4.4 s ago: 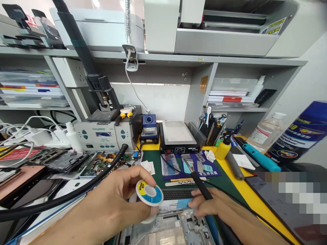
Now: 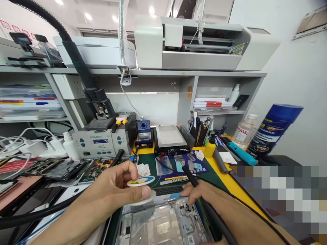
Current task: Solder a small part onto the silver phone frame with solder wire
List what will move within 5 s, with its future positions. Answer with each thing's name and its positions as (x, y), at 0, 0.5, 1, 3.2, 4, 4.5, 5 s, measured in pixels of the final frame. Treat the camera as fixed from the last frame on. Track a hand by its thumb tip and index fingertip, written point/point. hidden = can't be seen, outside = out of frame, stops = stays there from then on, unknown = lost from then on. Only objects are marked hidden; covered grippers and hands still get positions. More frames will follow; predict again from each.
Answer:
white spool of solder wire: (142, 189) (140, 180) (138, 159) (142, 184) (154, 172) stops
black soldering iron: (209, 210) (211, 199) (205, 197) (199, 194) (202, 195) (227, 175) (237, 156)
silver phone frame: (161, 223) (160, 209) (158, 193) (164, 186) stops
left hand: (153, 183)/(131, 182) (151, 175)/(131, 181) (150, 153)/(132, 159) (149, 191)/(145, 167) (166, 167)/(165, 168) (162, 167)/(158, 168) (162, 168)/(159, 167)
right hand: (188, 202)/(186, 207) (199, 206)/(193, 202) (189, 183)/(188, 187) (191, 190)/(182, 190) (190, 190)/(182, 187) (208, 166)/(202, 148) (222, 151)/(213, 149)

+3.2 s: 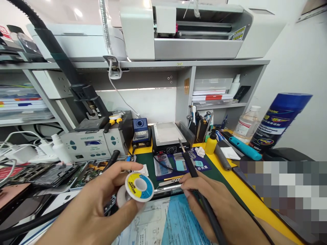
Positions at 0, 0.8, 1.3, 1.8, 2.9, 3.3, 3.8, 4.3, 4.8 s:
white spool of solder wire: (136, 189) (150, 176) stops
black soldering iron: (202, 197) (204, 198) (233, 175) (243, 153) (223, 174) stops
left hand: (144, 198)/(140, 170) (162, 169)/(162, 170) (159, 169)/(155, 169) (158, 171)/(156, 169) (159, 170)/(155, 166) (160, 169)/(156, 168) (158, 169)/(155, 167) (158, 168)/(155, 167) (159, 171)/(155, 167)
right hand: (192, 192)/(182, 194) (191, 192)/(182, 191) (211, 165)/(203, 145) (225, 148)/(215, 146) (199, 166)/(204, 184) (196, 168)/(204, 184) (197, 167)/(202, 184) (196, 167)/(202, 184) (199, 165)/(202, 184)

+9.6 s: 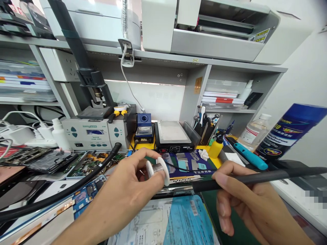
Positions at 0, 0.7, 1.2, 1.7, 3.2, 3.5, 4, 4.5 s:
black soldering iron: (241, 180) (240, 184) (241, 184) (239, 187) (238, 186) (240, 185) (245, 186) (245, 185)

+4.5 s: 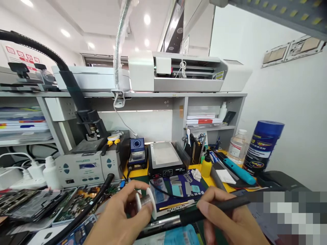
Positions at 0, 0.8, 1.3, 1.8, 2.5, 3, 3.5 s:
black soldering iron: (219, 206) (219, 205) (215, 211) stops

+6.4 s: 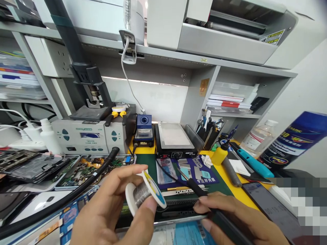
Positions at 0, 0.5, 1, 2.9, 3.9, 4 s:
black soldering iron: hidden hidden (221, 218) (236, 224) (238, 231) (237, 228)

